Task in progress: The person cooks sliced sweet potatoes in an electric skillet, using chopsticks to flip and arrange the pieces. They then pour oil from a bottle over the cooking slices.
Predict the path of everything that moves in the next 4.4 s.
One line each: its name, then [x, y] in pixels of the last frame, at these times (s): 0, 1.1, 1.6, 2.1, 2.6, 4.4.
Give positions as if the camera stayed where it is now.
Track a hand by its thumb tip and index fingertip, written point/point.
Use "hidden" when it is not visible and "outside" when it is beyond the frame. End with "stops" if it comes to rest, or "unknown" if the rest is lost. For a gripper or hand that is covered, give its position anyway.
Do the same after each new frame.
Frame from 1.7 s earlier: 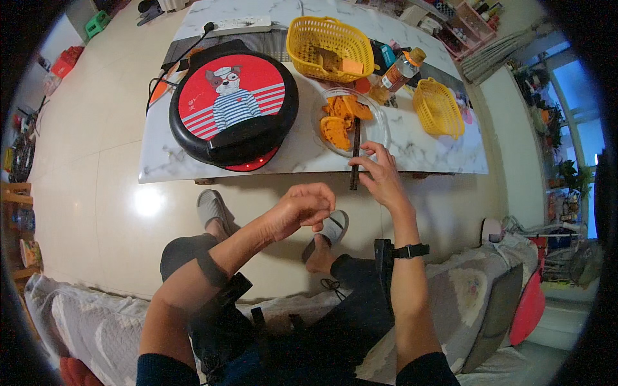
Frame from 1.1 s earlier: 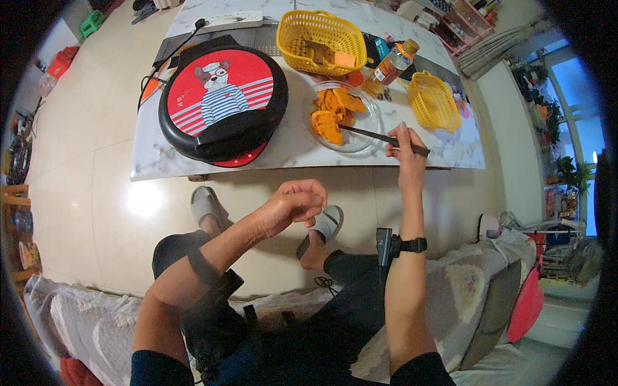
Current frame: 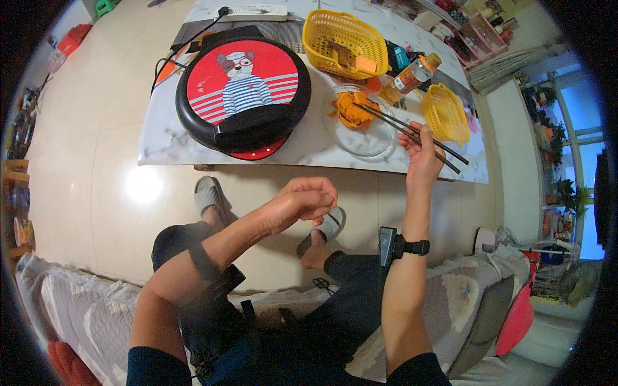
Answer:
pair of dark chopsticks: [409, 133] [393, 143] [392, 153] [385, 146] [394, 148] [406, 329]
browned sweet potato slice: [353, 110] [342, 129] [340, 150] [338, 125] [350, 117] [311, 334]
left hand: [330, 198]/[332, 203] [311, 158]/[311, 152] [317, 153]/[312, 149] [323, 140]/[318, 140] [327, 151]/[329, 149] [308, 201]/[290, 219]
right hand: [428, 127]/[412, 125] [418, 133]/[403, 135] [420, 139]/[404, 143] [415, 147]/[396, 142] [423, 152]/[406, 145] [492, 337]/[478, 329]

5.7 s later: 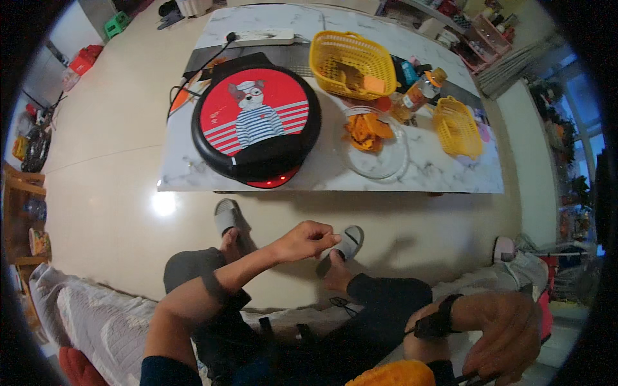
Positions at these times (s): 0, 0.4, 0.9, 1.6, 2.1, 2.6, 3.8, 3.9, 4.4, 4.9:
pair of dark chopsticks: [465, 378] [468, 360] [474, 361] [482, 362] [450, 173] [456, 205] [467, 226] [439, 155] [391, 153] [405, 141]
browned sweet potato slice: [394, 375] [428, 375] [382, 364] [419, 370] [400, 140] [388, 178] [395, 176] [384, 113] [360, 130] [355, 131]
left hand: [339, 237]/[320, 249] [339, 236]/[321, 249] [341, 236]/[319, 248] [339, 236]/[320, 248] [340, 234]/[321, 248] [340, 233]/[321, 247] [345, 236]/[325, 249] [345, 237]/[325, 249] [346, 232]/[325, 245] [346, 233]/[338, 233]
right hand: [521, 378]/[504, 379] [536, 333]/[516, 337] [513, 383]/[496, 382] [535, 344]/[507, 351] [503, 185]/[478, 182] [492, 196]/[468, 198] [494, 217]/[477, 193] [465, 163]/[449, 153] [401, 145]/[392, 141] [434, 141]/[410, 126]

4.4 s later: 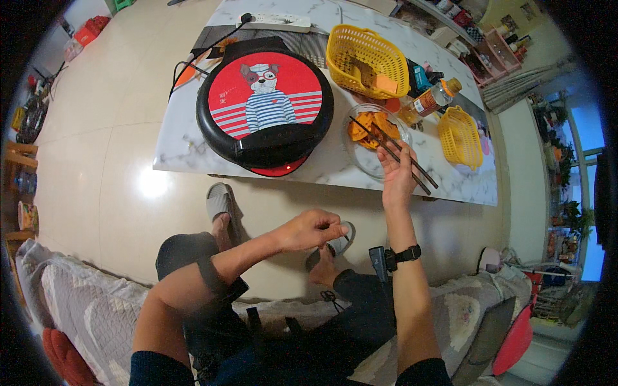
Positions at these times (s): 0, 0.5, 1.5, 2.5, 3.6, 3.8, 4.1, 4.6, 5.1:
pair of dark chopsticks: [398, 154] [415, 145] [256, 107] [247, 98] [306, 132] [311, 134] [321, 141] stops
left hand: [348, 229]/[325, 240] [348, 230]/[338, 229] [252, 125]/[271, 160] [235, 103]/[253, 119] [293, 145]/[312, 143] [304, 139]/[310, 153] [309, 139]/[316, 168] [314, 139]/[316, 169] [304, 141]/[323, 154]
right hand: [409, 148]/[399, 142] [444, 149]/[422, 131] [253, 145]/[260, 118] [219, 138]/[244, 104] [272, 164]/[297, 124] [271, 173]/[300, 129] [277, 185]/[309, 134] [286, 177]/[315, 138] [283, 177]/[310, 137]

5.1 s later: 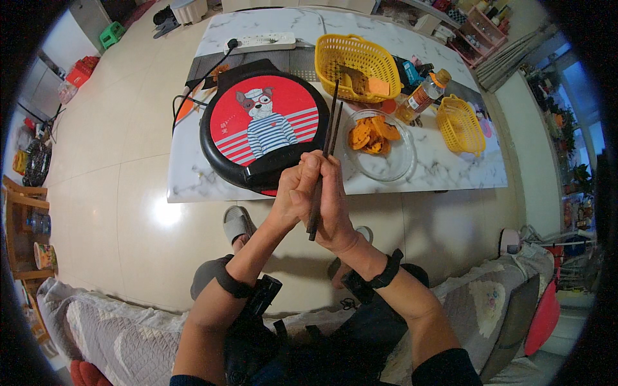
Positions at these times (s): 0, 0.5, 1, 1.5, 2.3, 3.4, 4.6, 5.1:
pair of dark chopsticks: [324, 159] [325, 159] [326, 157] [326, 157] [327, 158] [346, 173] [386, 110] [390, 112]
left hand: [306, 160]/[327, 168] [313, 155]/[319, 184] [313, 156]/[319, 183] [314, 154]/[322, 181] [315, 159]/[323, 183] [308, 148]/[314, 173] [260, 175]/[256, 155] [258, 176]/[255, 155]
right hand: [291, 197]/[311, 156] [292, 195]/[312, 155] [294, 194]/[314, 153] [293, 195]/[312, 153] [295, 196]/[313, 154] [331, 173]/[335, 141] [423, 130]/[412, 122] [429, 131]/[420, 124]

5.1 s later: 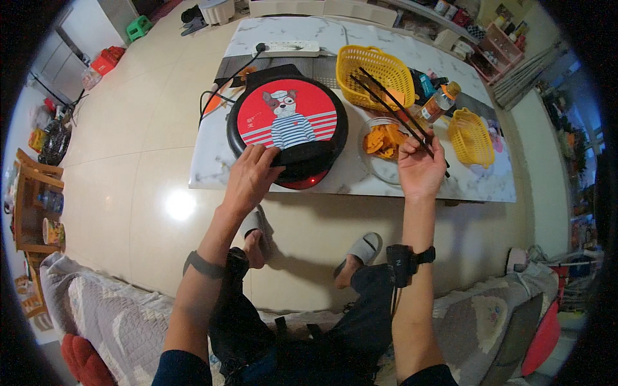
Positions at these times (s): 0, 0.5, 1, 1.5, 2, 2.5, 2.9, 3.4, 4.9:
pair of dark chopsticks: [402, 119] [403, 113] [414, 119] [405, 119] [389, 115] [326, 118] [296, 117] [312, 104] [316, 111]
red and black skillet lid with dog picture: [288, 124] [289, 122] [283, 58] [263, 26] stops
small orange sweet potato slice: hidden hidden [275, 96] [275, 96] [275, 96] [275, 96] [275, 96] [288, 88] [278, 91]
left hand: [278, 169]/[277, 150] [274, 166]/[286, 145] [246, 36]/[254, 32] outside [186, 3]/[204, 1] [350, 367]/[371, 347] [334, 368]/[347, 338] [328, 370]/[339, 343] [336, 358]/[345, 333]
right hand: [436, 138]/[428, 131] [433, 134]/[425, 127] [440, 140]/[434, 132] [437, 139]/[430, 133] [420, 129]/[410, 124] [356, 115]/[346, 115] [306, 118]/[304, 110] [337, 105]/[327, 102] [337, 109]/[327, 108]

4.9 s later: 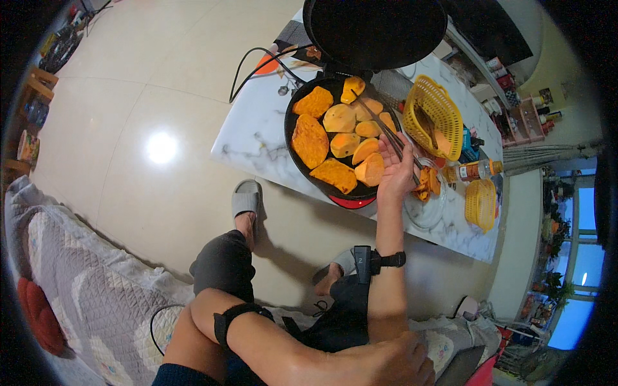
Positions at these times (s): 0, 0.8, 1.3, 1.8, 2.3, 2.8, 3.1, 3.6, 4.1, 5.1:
pair of dark chopsticks: [388, 133] [386, 132] [378, 138] [375, 146] [377, 139] [369, 128] [374, 137] [376, 141] [385, 123] [372, 139]
angular orange sweet potato slice: [313, 102] [313, 102] [313, 102] [313, 102] [314, 99] [312, 93] [315, 99] [314, 101] [336, 85] [314, 99]
left hand: outside/[415, 373] outside/[416, 373] outside/[412, 377] outside outside/[419, 375] outside/[421, 371] outside/[416, 370] outside/[423, 367] outside/[421, 369] [414, 383]/[423, 365]
right hand: [410, 144]/[398, 135] [414, 153]/[402, 144] [389, 147]/[385, 136] [405, 150]/[392, 141] [413, 149]/[397, 135] [408, 145]/[394, 132] [412, 149]/[399, 140] [410, 152]/[400, 139] [423, 148]/[410, 137] [397, 145]/[392, 142]

